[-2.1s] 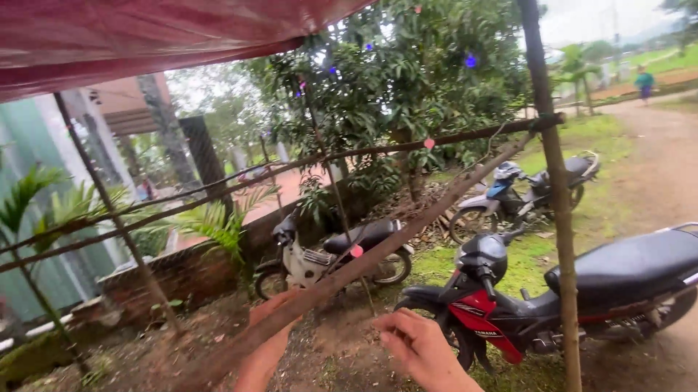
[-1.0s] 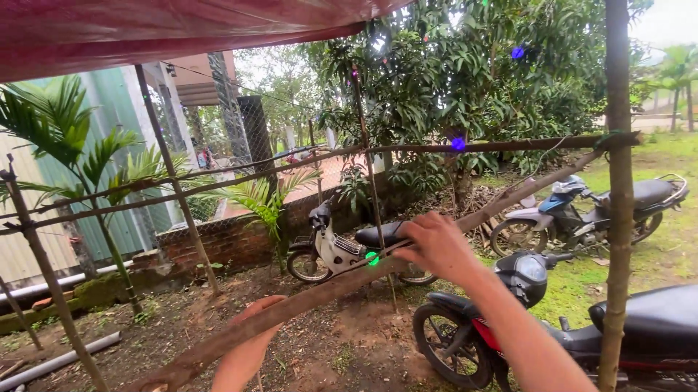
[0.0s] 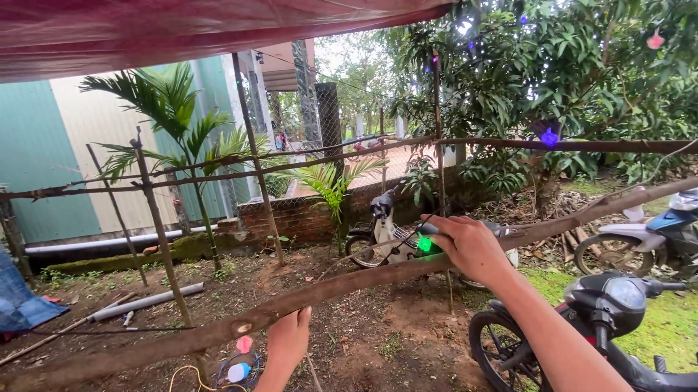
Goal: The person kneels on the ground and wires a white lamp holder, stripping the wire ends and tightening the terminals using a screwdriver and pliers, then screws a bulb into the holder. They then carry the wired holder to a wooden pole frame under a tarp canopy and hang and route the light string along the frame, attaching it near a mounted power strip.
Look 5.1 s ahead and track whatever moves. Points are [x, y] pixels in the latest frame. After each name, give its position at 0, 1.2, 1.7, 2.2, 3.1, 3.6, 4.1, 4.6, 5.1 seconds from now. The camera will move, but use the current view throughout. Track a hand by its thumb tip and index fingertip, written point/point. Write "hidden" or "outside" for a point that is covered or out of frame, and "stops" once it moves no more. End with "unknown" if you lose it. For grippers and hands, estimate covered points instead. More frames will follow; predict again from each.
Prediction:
grey electrical cord with plug: [365, 250] [377, 350] [472, 351] [651, 365] [374, 245] [354, 270] [245, 306] outside outside
right hand: [431, 237]/[426, 215] [439, 276]/[440, 258] [520, 311]/[528, 307] outside [546, 196]/[549, 193] unknown

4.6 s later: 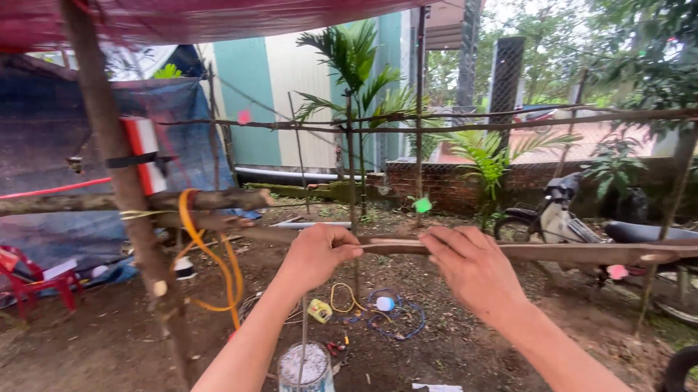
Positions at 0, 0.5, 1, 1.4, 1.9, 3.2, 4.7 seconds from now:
grey electrical cord with plug: [387, 245] [321, 245] [240, 194] [251, 187] [250, 194] [119, 239] [34, 186]
left hand: [360, 249]/[357, 254] [259, 268]/[262, 272] [138, 208]/[138, 215] [162, 189]/[150, 192] [170, 207]/[170, 206] [10, 268]/[23, 270] [11, 167]/[22, 163]
right hand: [432, 261]/[423, 236] [397, 240]/[385, 226] [343, 198]/[331, 180] [366, 211]/[346, 196] [370, 221]/[345, 202] [278, 212]/[282, 196] [26, 224]/[26, 217]

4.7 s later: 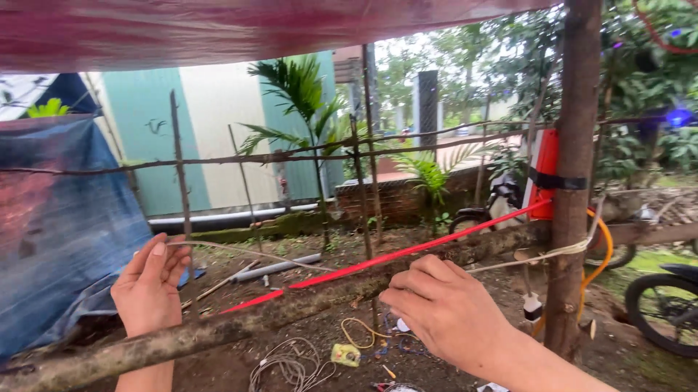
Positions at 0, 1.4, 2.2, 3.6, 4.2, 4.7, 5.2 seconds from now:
grey electrical cord with plug: [284, 260] [218, 218] [219, 163] [276, 115] [295, 108] outside outside
left hand: [161, 245]/[167, 237] outside/[96, 315] [157, 86]/[159, 82] outside outside outside outside
right hand: [391, 310]/[384, 299] [292, 231]/[282, 230] [291, 229]/[292, 235] [454, 277]/[451, 268] [361, 235]/[353, 222] [418, 127]/[407, 141] [594, 50]/[577, 65]

